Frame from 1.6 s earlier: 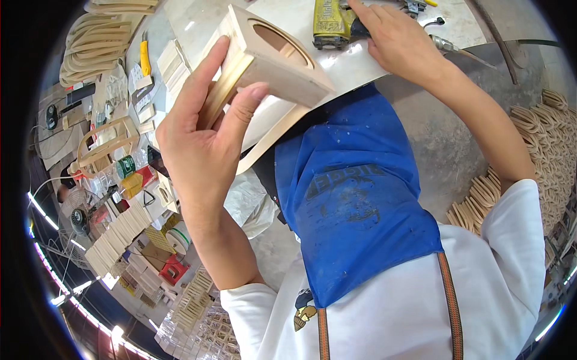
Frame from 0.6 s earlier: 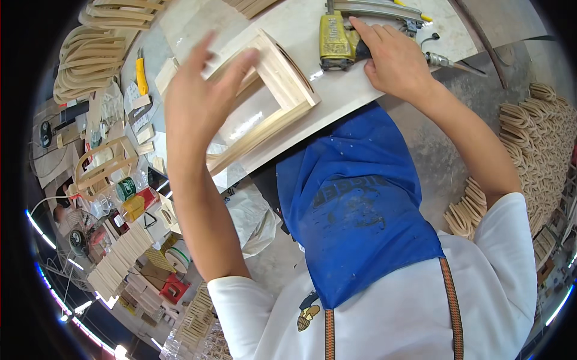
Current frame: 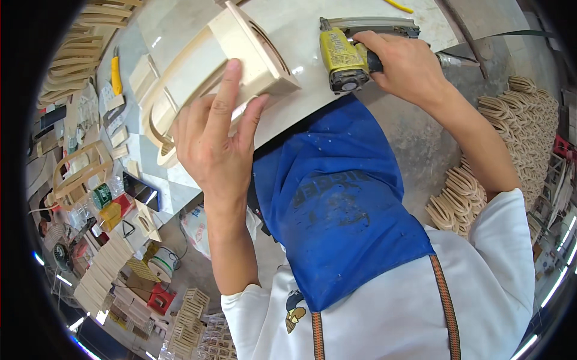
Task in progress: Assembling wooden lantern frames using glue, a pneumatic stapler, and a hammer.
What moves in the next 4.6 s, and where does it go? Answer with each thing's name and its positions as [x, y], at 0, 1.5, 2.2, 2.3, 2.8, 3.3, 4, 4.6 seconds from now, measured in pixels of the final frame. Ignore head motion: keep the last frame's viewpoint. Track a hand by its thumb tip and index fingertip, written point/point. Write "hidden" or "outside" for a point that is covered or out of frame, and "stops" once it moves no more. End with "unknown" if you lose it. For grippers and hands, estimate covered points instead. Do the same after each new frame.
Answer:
wooden lantern frame with square base: [216, 81] [298, 133] [288, 129] [288, 129] [285, 130] [285, 134] stops
yellow pneumatic stapler: [356, 52] [447, 70] [420, 23] [425, 25] [388, 35] [378, 70] [381, 58] [433, 67]
left hand: [263, 101]/[244, 64] [275, 85]/[270, 62] [274, 92]/[270, 61] [274, 93]/[271, 63] [273, 96]/[272, 66] [273, 96]/[271, 64] [282, 101]/[272, 62] [263, 127]/[264, 117]
right hand: [379, 64]/[361, 33] [428, 110]/[406, 34] [437, 103]/[399, 47] [443, 104]/[407, 53] [402, 105]/[371, 66] [393, 125]/[380, 88] [401, 126]/[376, 77] [458, 113]/[420, 59]

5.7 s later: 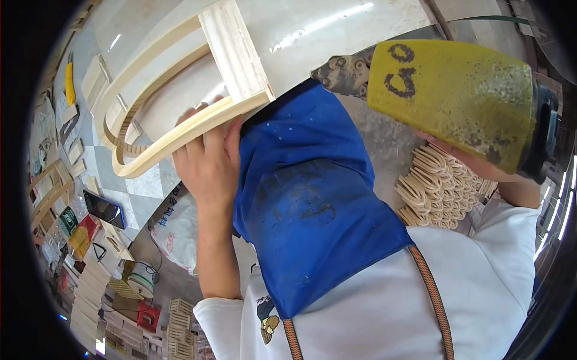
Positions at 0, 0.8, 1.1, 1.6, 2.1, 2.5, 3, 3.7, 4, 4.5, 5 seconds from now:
wooden lantern frame with square base: [189, 90] [258, 145] [258, 127] [262, 130] [261, 134] [254, 135] [260, 131] [253, 124] [243, 126] [210, 86] [193, 75]
yellow pneumatic stapler: [446, 101] [464, 86] [442, 50] [447, 46] [454, 47] [422, 41] [402, 31] [389, 14] [378, 26] [347, 13] [346, 15]
left hand: [233, 118]/[220, 101] [222, 90]/[203, 65] [222, 85]/[213, 57] [245, 89]/[230, 45] [246, 94]/[232, 50] [241, 91]/[228, 49] [242, 92]/[236, 51] [213, 77]/[203, 51] [203, 76]/[201, 58] [240, 116]/[223, 103] [240, 106]/[211, 98]
right hand: [504, 103]/[447, 77] [474, 136]/[454, 72] [483, 88]/[453, 29] [488, 55]/[457, 14] [470, 75]/[447, 27] [445, 132]/[420, 95] [424, 85]/[389, 28] [408, 44]/[391, 23] [407, 46]/[404, 35] [361, 31]/outside [358, 36]/outside

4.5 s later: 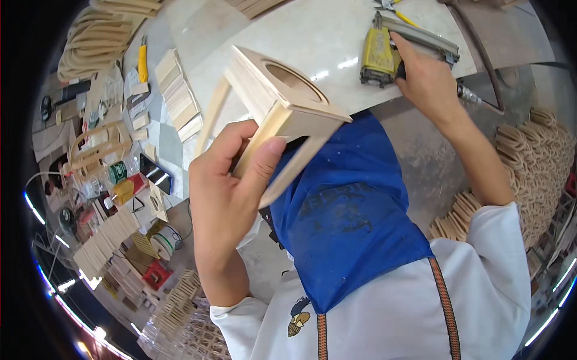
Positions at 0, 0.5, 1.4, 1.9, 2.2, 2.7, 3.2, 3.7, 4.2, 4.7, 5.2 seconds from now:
wooden lantern frame with square base: [261, 117] [251, 102] [264, 115] [311, 163] [311, 155] [311, 157] [308, 157] [305, 157] [310, 160] [308, 162] [259, 111]
yellow pneumatic stapler: [395, 54] [393, 57] [409, 71] [451, 119] [468, 103] [438, 119] [418, 89] [455, 123] [408, 115] [452, 133] [464, 190]
left hand: [279, 145]/[270, 130] [284, 133]/[262, 122] [287, 117]/[254, 90] [300, 122]/[298, 105] [299, 121]/[300, 99] [304, 126]/[301, 102] [303, 125]/[303, 102] [301, 126]/[299, 98] [303, 129]/[302, 103] [305, 141]/[299, 103] [303, 143]/[281, 77]
right hand: [407, 72]/[397, 37] [404, 77]/[397, 34] [423, 84]/[417, 61] [449, 168]/[426, 136] [498, 67]/[460, 81] [422, 177]/[391, 162] [411, 146]/[388, 130] [448, 175]/[427, 160] [414, 184]/[389, 162] [435, 155]/[403, 142] [399, 147]/[361, 122]

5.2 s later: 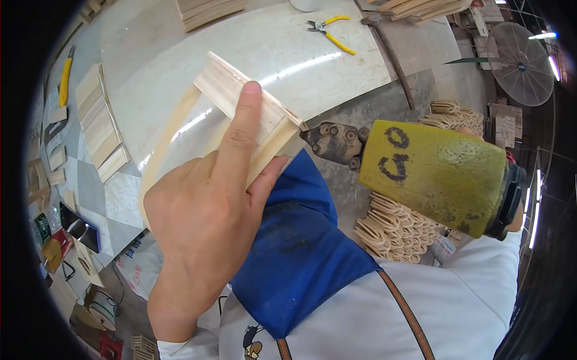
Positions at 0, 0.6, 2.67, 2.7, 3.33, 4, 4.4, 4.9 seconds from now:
wooden lantern frame with square base: [221, 130] [217, 143] [213, 132] [210, 132] [205, 141] [202, 150] [198, 149] [195, 147]
yellow pneumatic stapler: [428, 171] [405, 127] [401, 134] [401, 134] [382, 143] [349, 138] [333, 130] [319, 132]
left hand: [268, 163]/[253, 91] [264, 160]/[274, 107] [263, 150]/[232, 103] [263, 153]/[235, 105] [249, 158]/[247, 131] [246, 157]/[249, 130] [247, 156]/[246, 128] [246, 155]/[234, 128]
right hand: [361, 152]/[332, 134] [386, 166]/[376, 141] [398, 171]/[394, 139] [398, 173]/[394, 140] [376, 174]/[375, 160] [348, 160]/[355, 162] [355, 139]/[368, 144] [361, 131]/[371, 134]

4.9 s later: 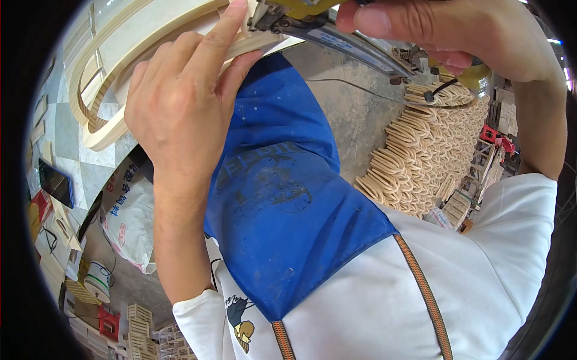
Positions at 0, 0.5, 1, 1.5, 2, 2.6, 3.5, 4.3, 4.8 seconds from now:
wooden lantern frame with square base: [176, 40] [163, 44] [166, 46] [180, 50] [176, 43] [219, 54] [212, 75] [213, 73] [208, 75]
yellow pneumatic stapler: [334, 22] [331, 26] [362, 26] [403, 25] [373, 8] outside [382, 113] [368, 105] [377, 15]
left hand: [238, 55]/[227, 17] [236, 55]/[219, 26] [232, 57]/[220, 19] [231, 55]/[228, 14] [223, 61]/[225, 17] [229, 36]/outside [219, 60]/[214, 1] [230, 49]/[215, 2] [224, 53]/[186, 14]
right hand: [386, 23]/[398, 32] [357, 26]/[375, 29] [402, 21]/[397, 28] outside outside [350, 11]/[356, 3] [363, 135]/[362, 72] [360, 132]/[350, 70] [388, 37]/[382, 9]

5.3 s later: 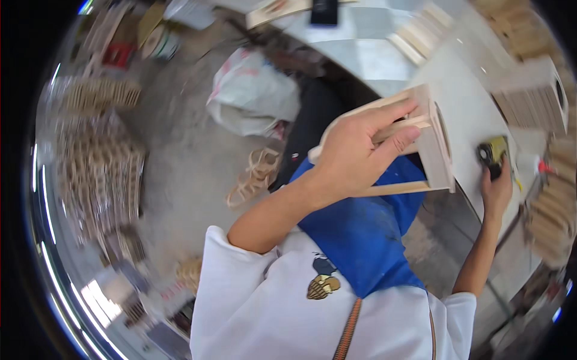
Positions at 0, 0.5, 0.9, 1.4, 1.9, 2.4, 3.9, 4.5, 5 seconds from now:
wooden lantern frame with square base: [392, 144] [337, 105] [237, 114] [212, 172] [235, 167] [244, 167] [258, 168] stops
crossed wooden arch frame: hidden hidden hidden hidden hidden hidden [566, 260] [489, 85] [490, 87]
small wooden slat: hidden hidden hidden hidden [407, 47] [407, 47] [407, 47] [401, 52] [433, 129]
left hand: [402, 137]/[403, 108] [299, 112]/[295, 91] [242, 152]/[243, 155] [214, 164]/[213, 167] [277, 115]/[275, 114] [228, 159]/[229, 156] [373, 56]/[391, 39] [381, 49]/[394, 44] [401, 135]/[420, 119]
right hand: [489, 170]/[503, 156] [362, 183]/[362, 158] [274, 146]/[271, 131] [340, 165]/[343, 156] [379, 181]/[383, 176] [449, 175]/[449, 172] unknown

